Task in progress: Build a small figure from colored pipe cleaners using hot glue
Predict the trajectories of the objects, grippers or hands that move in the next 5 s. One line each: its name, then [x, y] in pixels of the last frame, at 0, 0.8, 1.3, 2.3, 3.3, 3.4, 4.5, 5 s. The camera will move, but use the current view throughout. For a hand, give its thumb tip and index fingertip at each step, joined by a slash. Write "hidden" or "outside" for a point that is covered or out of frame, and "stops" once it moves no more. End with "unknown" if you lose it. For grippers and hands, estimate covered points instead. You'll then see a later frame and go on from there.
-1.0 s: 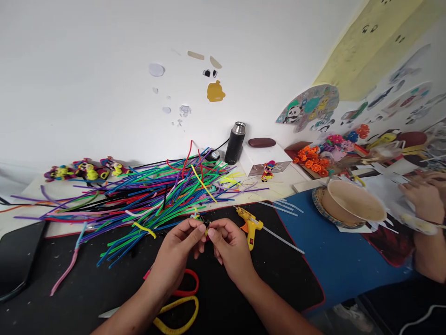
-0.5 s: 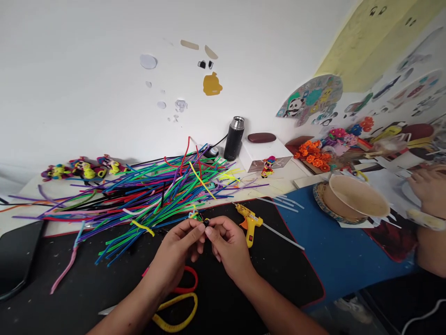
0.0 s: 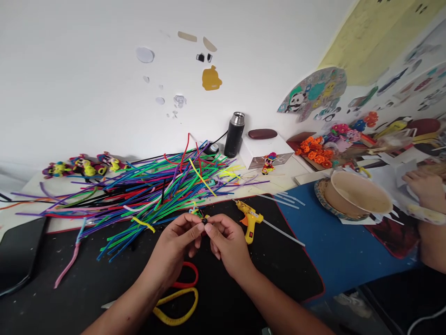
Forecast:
multicolored pipe cleaner figure: [197, 213] [197, 213] [197, 213] [200, 221] [180, 197] [179, 192] [186, 199] [188, 198]
small black pipe cleaner piece: [205, 221] [204, 222] [205, 221] [215, 234] [208, 233] [199, 225] hidden hidden
left hand: [207, 223]/[201, 225] [206, 223]/[200, 226] [206, 224]/[201, 228] [199, 212]/[197, 209] [183, 190]/[183, 180] [182, 184]/[181, 173] [192, 190]/[189, 179] [194, 190]/[191, 180]
right hand: [206, 223]/[207, 226] [206, 222]/[207, 227] [207, 222]/[208, 227] [216, 233]/[218, 240] [207, 231]/[211, 238] [198, 223]/[204, 229] [195, 215]/[200, 222] [197, 215]/[200, 220]

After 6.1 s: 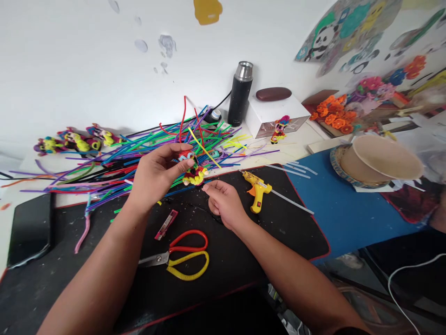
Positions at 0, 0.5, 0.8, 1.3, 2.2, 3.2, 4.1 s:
multicolored pipe cleaner figure: [192, 169] [192, 170] [192, 170] [193, 170] [177, 158] [191, 169] [195, 172]
left hand: [196, 161]/[192, 149] [197, 165]/[192, 150] [198, 165]/[193, 151] [198, 165]/[192, 151] [184, 153]/[174, 135] [198, 164]/[186, 137] [204, 167]/[194, 140]
right hand: [202, 186]/[207, 191] [205, 186]/[208, 190] [205, 185]/[208, 190] [205, 184]/[207, 190] [209, 182]/[207, 190] [211, 179]/[207, 188] [208, 183]/[209, 191]

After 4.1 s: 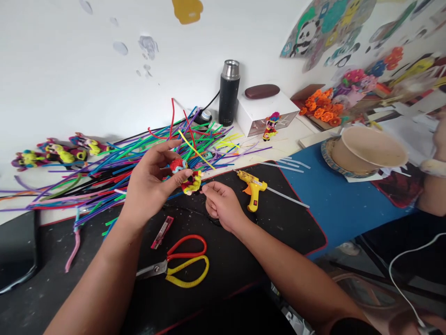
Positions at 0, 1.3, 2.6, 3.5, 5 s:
multicolored pipe cleaner figure: [187, 177] [187, 177] [188, 177] [171, 164] [179, 169]
left hand: [195, 170]/[183, 144] [195, 174]/[183, 144] [195, 171]/[183, 144] [178, 159]/[157, 133] [176, 159]/[166, 140]

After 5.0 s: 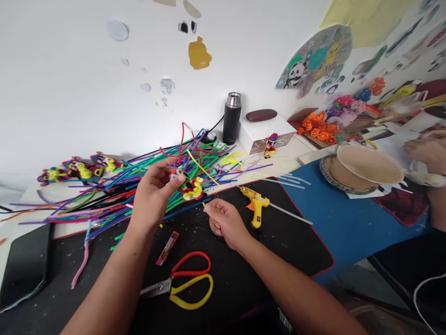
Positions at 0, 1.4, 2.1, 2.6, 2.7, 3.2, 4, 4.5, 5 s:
right hand: [205, 205]/[209, 213] [207, 202]/[207, 213] [215, 196]/[209, 203] [217, 195]/[211, 204] [217, 195]/[212, 205] [218, 194]/[209, 203] stops

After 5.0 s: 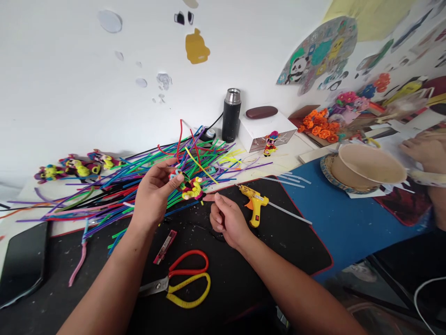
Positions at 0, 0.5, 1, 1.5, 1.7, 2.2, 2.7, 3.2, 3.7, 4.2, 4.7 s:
multicolored pipe cleaner figure: [187, 185] [188, 186] [187, 185] [187, 186] [187, 186] [182, 192] [188, 209] [193, 212] [193, 211] stops
left hand: [186, 176]/[178, 162] [187, 177]/[179, 162] [186, 177]/[178, 162] [185, 176]/[178, 162] [187, 176]/[179, 163] [183, 179]/[181, 169] [195, 193]/[196, 186] [201, 198]/[198, 196] [199, 196]/[199, 196] [196, 194]/[198, 194] [186, 195]/[188, 191]
right hand: [216, 193]/[206, 201] [215, 193]/[208, 203] [216, 192]/[206, 201] [215, 193]/[205, 201] [215, 192]/[206, 201] [218, 192]/[216, 208] stops

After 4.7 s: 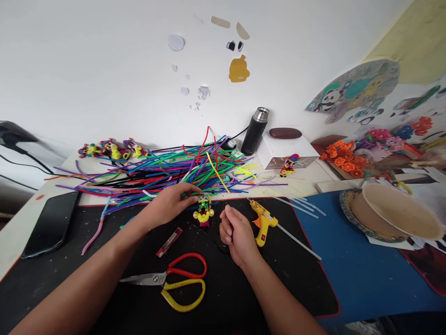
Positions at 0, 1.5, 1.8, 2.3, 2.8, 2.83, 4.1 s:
yellow pipe cleaner: [217, 173] [212, 156] [182, 187] [197, 223] [191, 226] [191, 226] [180, 238]
left hand: [200, 197]/[202, 194] [212, 157]/[211, 159] [187, 180]/[180, 183] [206, 220]/[197, 222] [192, 211]/[186, 223] [190, 210]/[185, 224] [176, 214]/[162, 237]
right hand: [227, 205]/[223, 218] [226, 206]/[221, 219] [224, 207]/[218, 220] [202, 230]/[204, 234] [193, 242]/[199, 247] [192, 244]/[198, 248] [188, 256]/[191, 260]

